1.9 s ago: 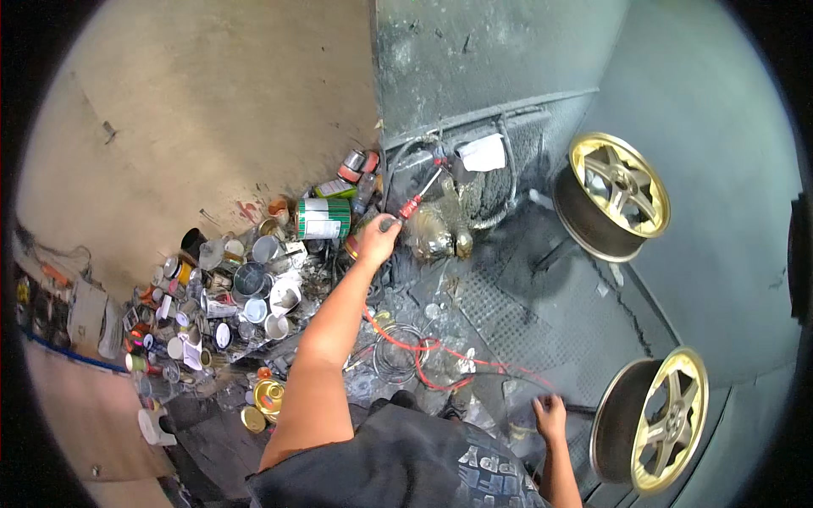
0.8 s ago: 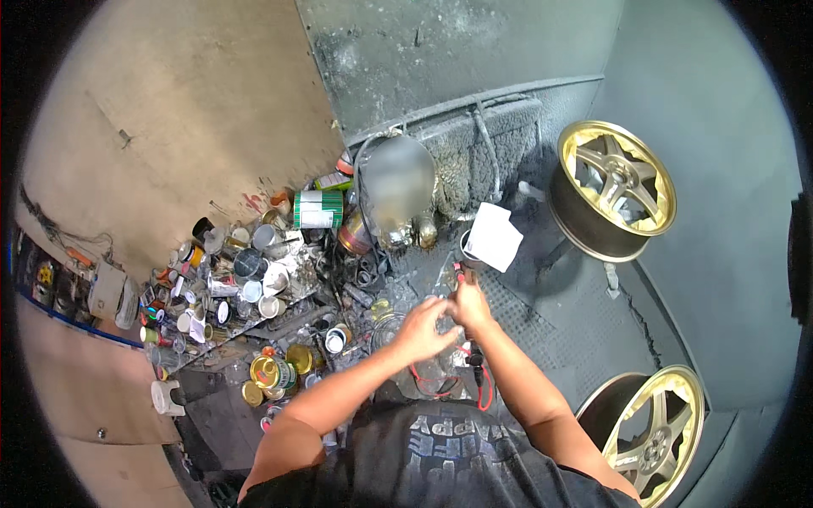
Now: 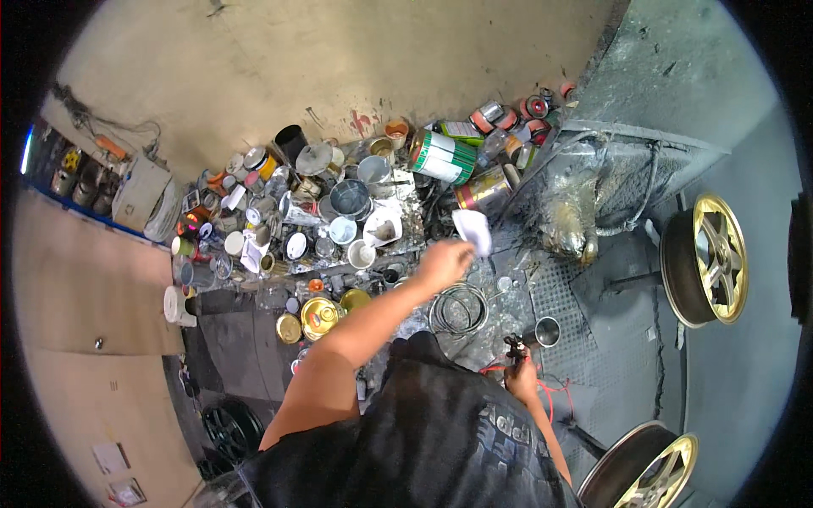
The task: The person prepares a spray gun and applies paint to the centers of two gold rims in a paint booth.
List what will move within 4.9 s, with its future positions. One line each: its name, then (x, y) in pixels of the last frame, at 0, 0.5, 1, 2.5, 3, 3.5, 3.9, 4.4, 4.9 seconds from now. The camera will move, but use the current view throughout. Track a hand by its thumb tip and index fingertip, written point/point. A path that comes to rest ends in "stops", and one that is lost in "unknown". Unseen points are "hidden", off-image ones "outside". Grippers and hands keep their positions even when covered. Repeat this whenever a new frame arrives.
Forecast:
metal spray gun with cup: (526, 343) (534, 380) (559, 365) (559, 391) (513, 369) (522, 373) (592, 401) (603, 475) (620, 492)
white paper sheet: (473, 231) (400, 192) (394, 188) (394, 188) hidden hidden hidden hidden hidden
red air hose: (549, 394) (491, 370) (502, 387) (548, 482) (521, 480) (518, 485) (527, 488) outside hidden
left hand: (471, 258)/(470, 251) (403, 214)/(402, 211) (408, 224)/(411, 220) (510, 369)/(514, 366) (491, 365)/(487, 369) (496, 360)/(494, 364) (537, 412)/(541, 416) (555, 472)/(554, 473) (571, 502)/(575, 501)
right hand: (513, 366)/(517, 344) (516, 403)/(522, 386) (539, 376)/(543, 368) (535, 406)/(539, 397) (490, 394)/(499, 386) (502, 395)/(509, 388) (566, 413)/(573, 405) (593, 481)/(610, 473) outside/(620, 499)

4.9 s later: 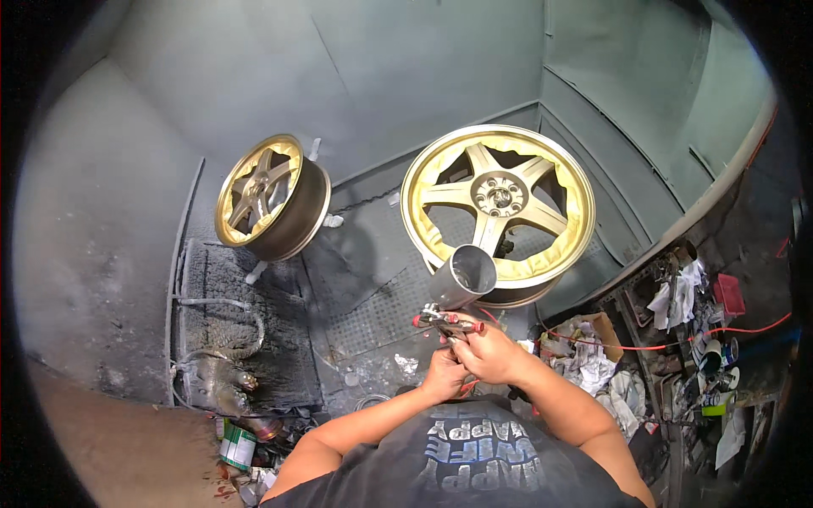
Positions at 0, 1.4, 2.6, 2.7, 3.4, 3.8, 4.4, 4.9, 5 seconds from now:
metal spray gun with cup: (452, 305) (485, 161) (494, 160) (496, 158) (479, 169) (498, 158) (476, 172) (496, 160) (502, 154)
gold five-spoke rim: (498, 203) (496, 215) (497, 218) stops
left hand: (476, 363)/(479, 355) (415, 260)/(419, 263) (423, 252)/(426, 249) (424, 252)/(426, 250) (431, 277)/(435, 278) (437, 285)/(442, 287) (427, 267)/(431, 268) (442, 287)/(450, 293) (433, 279)/(440, 284)
right hand: (457, 342)/(442, 322) (478, 183)/(476, 188) (483, 185)/(481, 186) (484, 183)/(482, 183) (472, 189)/(473, 189) (485, 185)/(486, 186) (469, 194)/(471, 192) (487, 182)/(490, 188) (491, 177)/(494, 180)

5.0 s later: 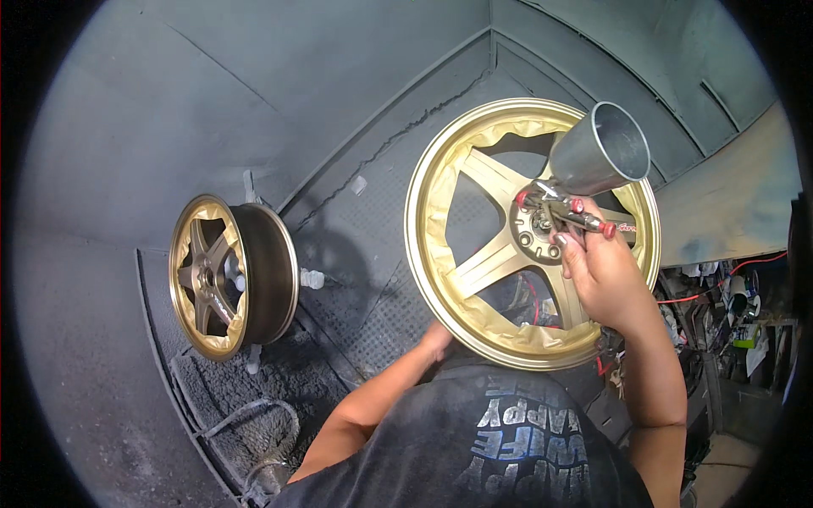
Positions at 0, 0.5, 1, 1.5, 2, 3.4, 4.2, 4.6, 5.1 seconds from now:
metal spray gun with cup: (569, 192) (539, 252) (542, 231) (543, 227) (537, 225) (550, 211) (542, 219) (542, 185) (539, 166)
left hand: (460, 310)/(467, 307) (446, 296)/(452, 290) (441, 283)/(447, 279) (472, 326)/(480, 320) (442, 285)/(453, 281) (472, 327)/(475, 323) (469, 320)/(476, 317) (435, 269)/(441, 263) (480, 334)/(485, 334)
right hand: (562, 243)/(560, 238) (545, 298)/(535, 274) (544, 279)/(544, 268) (546, 274)/(538, 252) (541, 274)/(534, 256) (553, 257)/(545, 238) (543, 270)/(541, 258) (544, 239)/(549, 238) (542, 216)/(545, 205)

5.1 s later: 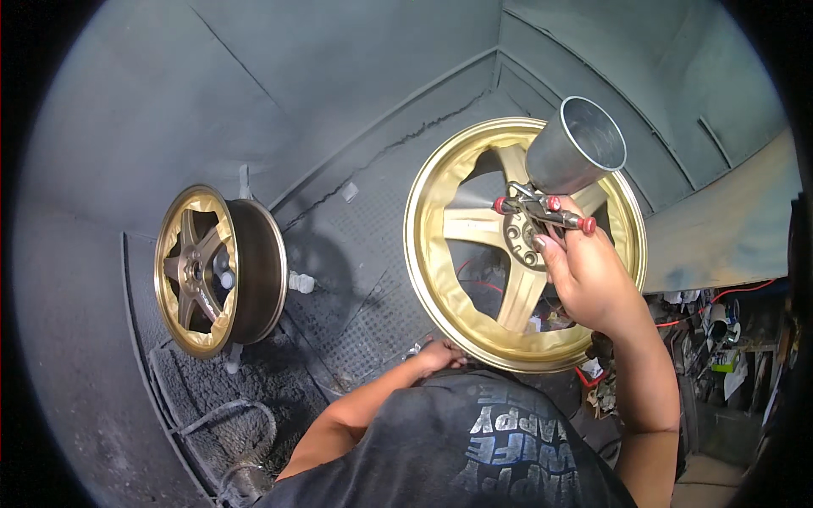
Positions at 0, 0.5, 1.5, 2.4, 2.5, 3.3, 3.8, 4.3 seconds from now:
metal spray gun with cup: (547, 193) (627, 147) (719, 298) (679, 372) (673, 381) (662, 386) (602, 372) (561, 326)
gold five-spoke rim: (525, 243) (522, 246) (501, 232) (496, 229) (498, 232) (517, 227) (515, 228) (524, 241)
red air hose: hidden (625, 370) (647, 415) (644, 422) (644, 423) (626, 423) (575, 417) hidden
left hand: (465, 349)/(469, 349) (415, 244)/(420, 244) (420, 296)/(432, 294) (415, 303)/(426, 300) (446, 321)/(455, 320) (510, 370)/(515, 362) (501, 349)/(504, 344) (501, 349)/(505, 348)
right hand: (546, 240)/(549, 230) (618, 189)/(620, 173) (708, 330)/(714, 312) (670, 404)/(669, 394) (664, 412)/(661, 404) (651, 420)/(649, 404) (601, 410)/(594, 389) (567, 368)/(555, 350)

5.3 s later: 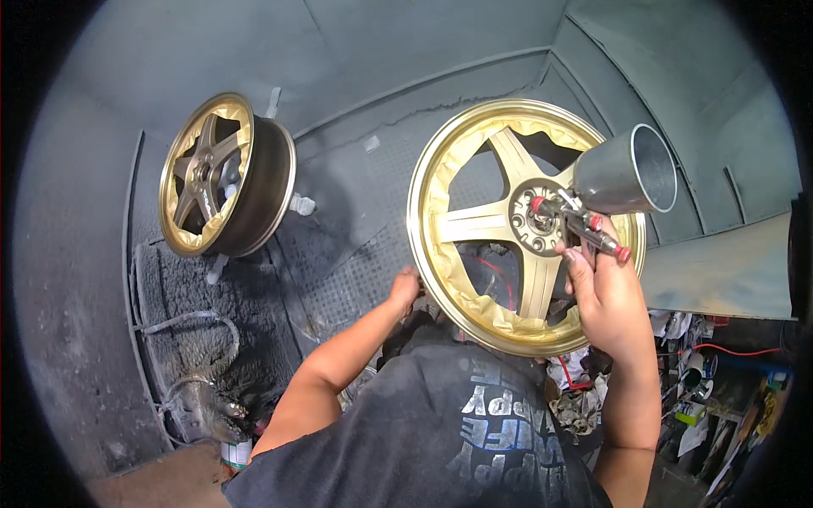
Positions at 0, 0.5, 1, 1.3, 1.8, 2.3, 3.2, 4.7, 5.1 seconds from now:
metal spray gun with cup: (586, 210) (555, 239) (582, 222) (548, 256) (592, 193) (553, 244) (555, 242) (557, 201) (564, 246)
left hand: (421, 267)/(430, 271) (424, 264)/(434, 267) (442, 292)/(449, 291) (433, 277)/(440, 274) (452, 305)/(458, 304) (438, 281)/(443, 279) (436, 276)/(441, 274) (462, 318)/(468, 315) (429, 275)/(436, 272)
right hand: (573, 258)/(572, 228) (548, 288)/(543, 268) (569, 275)/(566, 246) (544, 305)/(538, 278) (579, 243)/(580, 214) (546, 294)/(541, 265) (552, 291)/(545, 269) (550, 251)/(549, 229) (558, 295)/(552, 274)

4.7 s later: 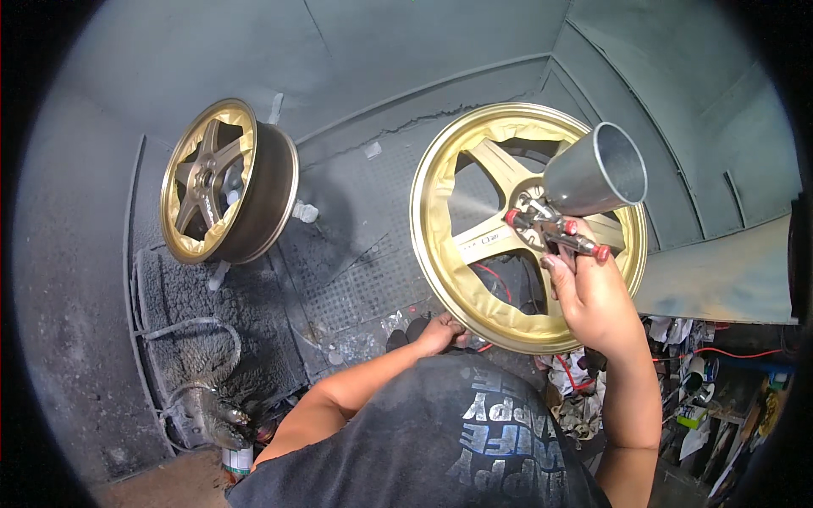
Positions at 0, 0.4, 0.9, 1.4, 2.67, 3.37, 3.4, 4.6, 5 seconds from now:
metal spray gun with cup: (563, 212) (569, 256) (548, 246) (602, 192) (689, 356) (620, 400) (617, 400) (602, 352) (645, 385)
gold five-spoke rim: (528, 226) (528, 226) (526, 228) (529, 232) (511, 213) (524, 225) (524, 224) (526, 218) (520, 223)
red air hose: (569, 376) (575, 384) (579, 382) (588, 378) (608, 432) (574, 413) (572, 412) (552, 378) (554, 387)
left hand: (465, 326)/(470, 323) (431, 283)/(439, 280) (456, 322)/(463, 324) (427, 261)/(431, 255) (427, 274)/(436, 274) (496, 364)/(491, 371) (495, 361)/(490, 369) (468, 327)/(473, 327) (477, 329)/(481, 320)
right hand: (556, 262)/(554, 240) (563, 305)/(557, 283) (542, 297)/(536, 277) (596, 240)/(595, 218) (669, 388)/(678, 367) (605, 438)/(610, 409) (602, 438)/(607, 408) (585, 394)/(590, 361) (619, 401)/(620, 389)

